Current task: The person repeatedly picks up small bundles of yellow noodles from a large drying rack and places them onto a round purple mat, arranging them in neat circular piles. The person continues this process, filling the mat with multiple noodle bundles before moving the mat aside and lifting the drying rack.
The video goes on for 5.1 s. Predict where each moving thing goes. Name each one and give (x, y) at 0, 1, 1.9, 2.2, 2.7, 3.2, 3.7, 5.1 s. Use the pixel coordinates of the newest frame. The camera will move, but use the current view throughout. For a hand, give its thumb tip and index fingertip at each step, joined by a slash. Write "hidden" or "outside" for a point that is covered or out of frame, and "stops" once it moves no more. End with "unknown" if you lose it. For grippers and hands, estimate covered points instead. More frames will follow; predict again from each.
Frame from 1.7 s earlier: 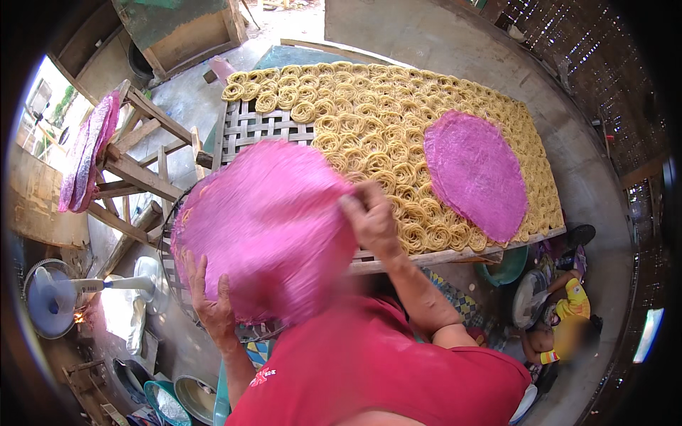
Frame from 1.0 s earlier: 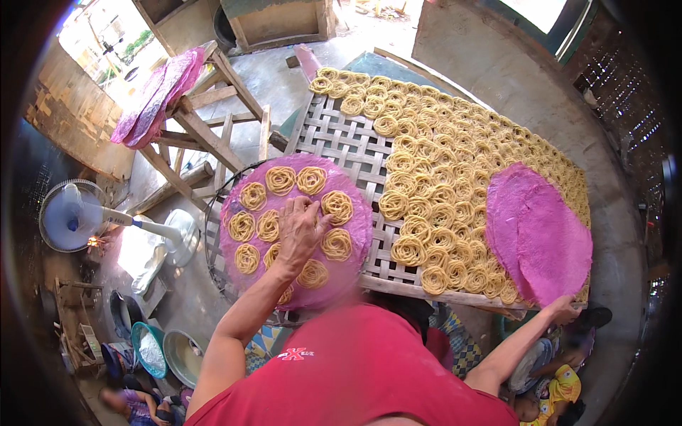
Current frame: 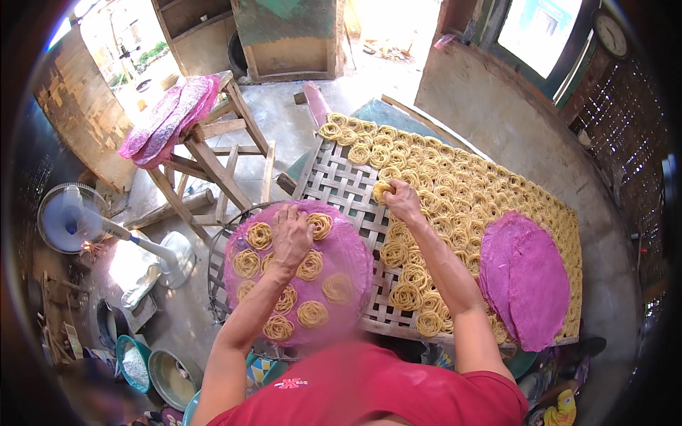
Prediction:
yellow noodle nest: (319, 226) (365, 176) hidden hidden hidden hidden hidden hidden
yellow noodle nest: (288, 222) (289, 220) (335, 175) (356, 167) (354, 169) (354, 169) hidden hidden
yellow noodle nest: (260, 235) (260, 235) (264, 234) (262, 229) (264, 231) (263, 218) (345, 146) hidden
yellow noodle nest: (246, 263) (246, 263) (246, 263) (246, 263) (246, 263) (246, 263) hidden (322, 145)
left hand: (312, 224)/(303, 214) (300, 233)/(293, 220) (271, 234)/(262, 224) (260, 231)/(259, 223) (266, 234)/(261, 230) (255, 210)/(258, 206) (256, 272)/(258, 257) (253, 302)/(252, 284)
right hand: (386, 190)/(387, 185) (369, 173)/(372, 167) (335, 177)/(336, 172) (355, 169)/(357, 159) (299, 213)/(297, 198) (265, 212)/(265, 201) (339, 143)/(340, 141) (325, 149)/(329, 144)

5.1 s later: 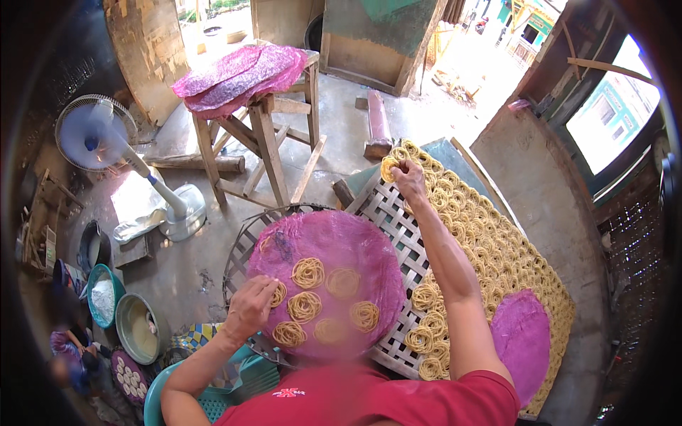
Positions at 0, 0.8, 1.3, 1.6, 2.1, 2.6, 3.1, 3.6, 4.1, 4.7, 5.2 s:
yellow noodle nest: (274, 293) (361, 247) (403, 194) (403, 196) hidden hidden hidden hidden hidden hidden hidden
yellow noodle nest: (308, 273) (308, 273) (313, 272) (348, 280) (385, 184) (386, 182) (386, 182) (386, 182) (386, 182) hidden hidden
yellow noodle nest: (343, 281) (343, 281) (343, 281) (345, 281) (347, 280) (365, 287) (416, 249) hidden hidden hidden hidden
yellow noodle nest: (364, 315) (364, 315) (364, 315) (364, 315) (364, 315) (364, 315) (368, 316) (394, 270) (414, 229) hidden hidden
yellow noodle nest: (304, 306) (304, 306) (304, 306) (304, 306) (304, 306) (304, 306) (304, 306) (304, 306) (309, 305) (304, 309) (301, 287)
yellow noodle nest: (330, 331) (330, 331) (330, 331) (330, 331) (330, 331) (330, 331) (330, 331) (330, 331) (330, 331) (335, 325) (340, 320)
left hand: (270, 299)/(277, 282) (308, 272)/(303, 247) (313, 275)/(312, 259) (338, 281)/(336, 260) (340, 290)/(340, 277) (357, 289)/(357, 273) (357, 323)/(362, 307) (372, 314)/(369, 299) (307, 304)/(307, 282) (302, 306)/(299, 295) (293, 282)/(290, 269)
right hand: (390, 171)/(394, 167) (356, 246)/(356, 241) (399, 197)/(407, 186) (345, 284)/(340, 262) (387, 183)/(387, 174) (363, 289)/(359, 264) (417, 250)/(420, 241) (402, 273)/(412, 253) (415, 230)/(413, 220) (332, 343)/(321, 326) (349, 315)/(348, 305)

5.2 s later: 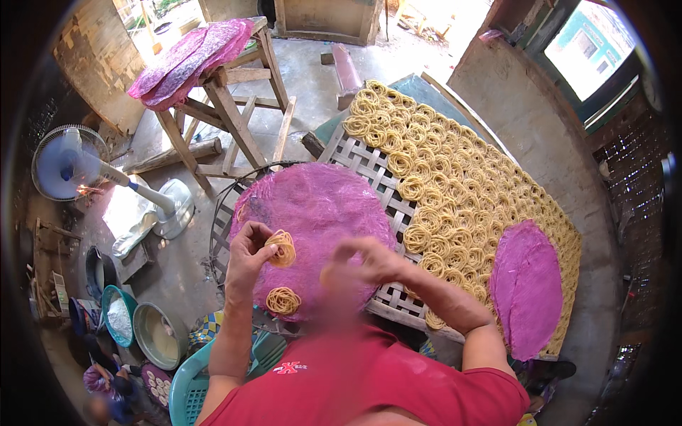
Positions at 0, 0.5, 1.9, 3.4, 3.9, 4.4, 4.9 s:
round pink plastic sheet: (313, 240) (313, 240) (313, 240) (312, 264) (462, 288) (536, 261) (529, 281)
yellow noodle nest: (280, 249) (303, 243) hidden hidden hidden hidden hidden
yellow noodle nest: (330, 277) (381, 156) hidden hidden hidden hidden hidden
yellow noodle nest: (283, 300) (283, 300) (299, 292) hidden hidden hidden hidden
yellow noodle nest: hidden hidden hidden (285, 216) (287, 216) (290, 219) (404, 237)
left hand: (275, 246)/(269, 234) (301, 240)/(295, 230) (293, 294)/(291, 277) (231, 251)/(218, 240) (282, 220)/(272, 200) (285, 222)/(280, 214) (372, 258)/(373, 241)
right hand: (338, 270)/(336, 260) (386, 151)/(389, 143) (302, 294)/(291, 276) (346, 263)/(338, 260) (498, 231)/(488, 233) (559, 295)/(562, 300) (399, 232)/(390, 232)

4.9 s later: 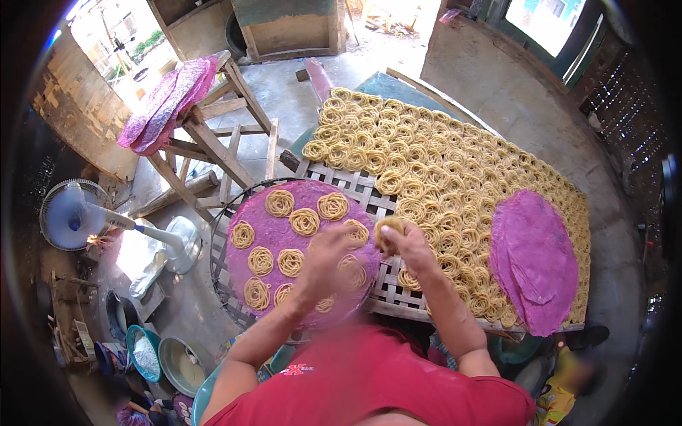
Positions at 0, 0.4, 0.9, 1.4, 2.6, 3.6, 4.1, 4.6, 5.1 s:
round pink plastic sheet: (303, 252) (303, 252) (303, 252) (303, 252) (276, 280) (265, 320) stops
round woven bamboo tray: (292, 258) (292, 258) (292, 258) (292, 258) (267, 286) (258, 323) (255, 317) stops
yellow noodle nest: (389, 232) (383, 206) hidden hidden hidden hidden hidden hidden hidden
yellow noodle nest: (332, 207) (332, 207) (336, 206) (347, 212) hidden hidden hidden hidden hidden
yellow noodle nest: (355, 233) (355, 233) (355, 233) (355, 233) (323, 242) (311, 307) (298, 319) (329, 214) hidden
yellow noodle nest: (305, 222) (305, 222) (305, 222) (305, 222) (269, 241) (262, 295) (257, 299) (260, 295) (273, 277)
yellow noodle nest: (279, 202) (279, 202) (279, 202) (279, 202) (240, 228) (237, 275) stops
yellow noodle nest: (323, 249) (323, 249) (323, 249) (323, 249) (298, 263) (283, 321) (275, 324) stops
yellow noodle nest: (291, 262) (291, 262) (291, 262) (291, 262) (267, 287) (254, 332) (246, 332) stops
yellow noodle nest: (242, 235) (242, 235) (242, 235) (242, 235) (210, 269) (207, 304) stops
yellow noodle nest: (261, 261) (261, 261) (261, 261) (261, 261) (236, 292) (226, 329) (220, 326) stops
yellow noodle nest: (257, 294) (257, 294) (257, 294) (257, 294) (236, 331) (225, 359) (222, 357) stops
yellow noodle nest: (352, 274) (352, 274) (352, 274) (352, 274) (330, 284) (307, 345) (294, 348) stops
yellow noodle nest: (323, 301) (323, 301) (323, 301) hidden (307, 314) (285, 361) (276, 362) stops
yellow noodle nest: (286, 297) (286, 297) (286, 297) (286, 297) (272, 330) (253, 366) (245, 363) stops
left hand: (357, 257)/(355, 240) (329, 210)/(324, 201) (330, 202)/(320, 191) (360, 240)/(356, 230) (198, 325)/(206, 326) (194, 345)/(195, 348) (227, 324)/(212, 316) (264, 299)/(255, 298) (270, 280)/(267, 275)
right hand: (382, 227)/(376, 229) (383, 203)/(388, 192) (352, 202)/(357, 200) (349, 201)/(348, 203) (350, 239)/(347, 234) (328, 325)/(336, 317) (304, 321)/(289, 308) (333, 214)/(333, 208) (292, 270)/(280, 244)

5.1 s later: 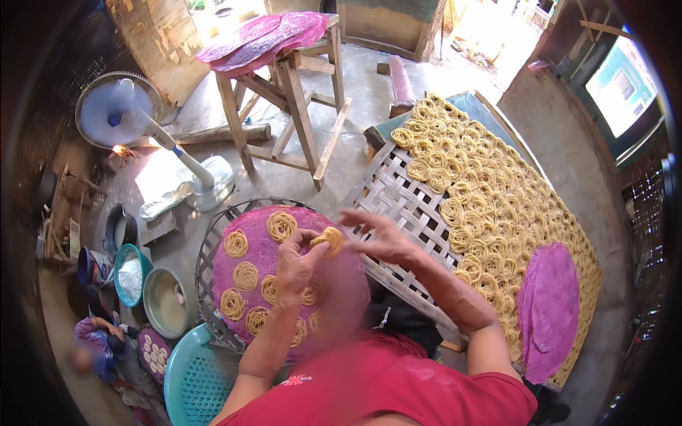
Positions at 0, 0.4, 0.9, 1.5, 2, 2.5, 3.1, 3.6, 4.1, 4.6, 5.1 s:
yellow noodle nest: (331, 240) (386, 167) hidden hidden hidden hidden hidden hidden hidden hidden hidden
yellow noodle nest: (281, 226) (283, 225) (287, 228) (437, 195) hidden hidden hidden hidden hidden hidden hidden
yellow noodle nest: (309, 291) (309, 291) (309, 291) (309, 287) (326, 297) (419, 188) (420, 190) hidden hidden hidden hidden
yellow noodle nest: (273, 289) (273, 289) (273, 289) (273, 289) (273, 289) (278, 289) (360, 219) (405, 182) hidden hidden hidden
yellow noodle nest: (235, 244) (235, 244) (235, 244) (235, 244) (235, 244) (235, 244) (239, 240) (235, 239) (286, 243) (384, 168) (385, 167)
left hand: (324, 243)/(320, 237) (294, 234)/(277, 214) (299, 231)/(285, 210) (305, 291)/(300, 279) (319, 295)/(312, 278) (268, 291)/(267, 280) (260, 244)/(244, 224) (236, 236)/(230, 236) (267, 243)/(268, 235) (244, 282)/(240, 263) (244, 275)/(240, 254)
right hand: (351, 240)/(347, 210) (386, 169)/(386, 166) (352, 211)/(352, 193) (433, 198)/(438, 188) (336, 295)/(331, 275) (421, 188)/(428, 176) (365, 221)/(364, 213) (400, 193)/(405, 176) (304, 247)/(302, 229) (384, 169)/(389, 159) (346, 254)/(344, 233)

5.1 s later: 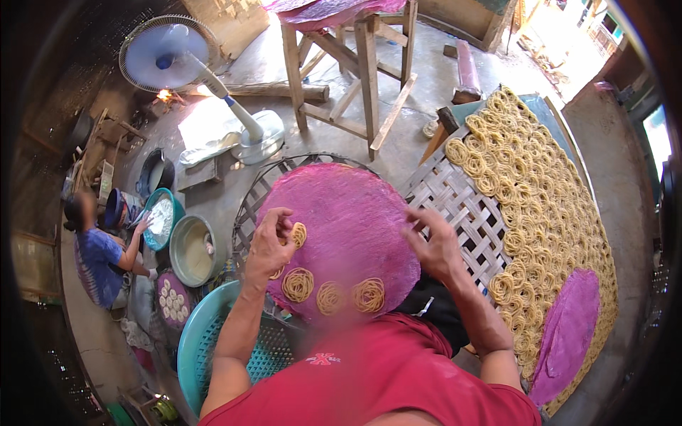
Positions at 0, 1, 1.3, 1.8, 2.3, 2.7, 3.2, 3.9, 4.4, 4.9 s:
yellow noodle nest: (275, 271) (503, 227) (501, 227) (501, 227) (501, 227) (501, 227) (501, 227) (501, 227) hidden hidden
yellow noodle nest: (370, 295) (366, 297) (387, 290) (421, 279) (412, 273) (446, 289) (490, 309) (485, 313) hidden hidden
yellow noodle nest: (331, 297) (331, 297) (331, 297) (331, 297) (335, 294) (333, 305) (343, 321) (492, 255) hidden hidden
yellow noodle nest: (297, 284) (297, 284) (297, 284) (297, 284) (297, 284) (297, 284) (297, 284) hidden hidden (281, 284)
left hand: (290, 236)/(290, 214) (357, 298)/(361, 288) (385, 310)/(388, 301) (351, 296)/(361, 276) (336, 303)/(344, 288) (327, 298)/(339, 291) (335, 312)/(343, 300) (330, 284)/(345, 260) (302, 297)/(310, 288) (285, 281)/(284, 275)
right hand: (404, 233)/(407, 211) (501, 232)/(509, 228) (400, 297)/(392, 301) (453, 276)/(456, 265) (414, 291)/(417, 268) (412, 296)/(410, 288) (491, 310)/(502, 301) (494, 256)/(498, 251) (397, 291)/(400, 274) (338, 299)/(335, 275)

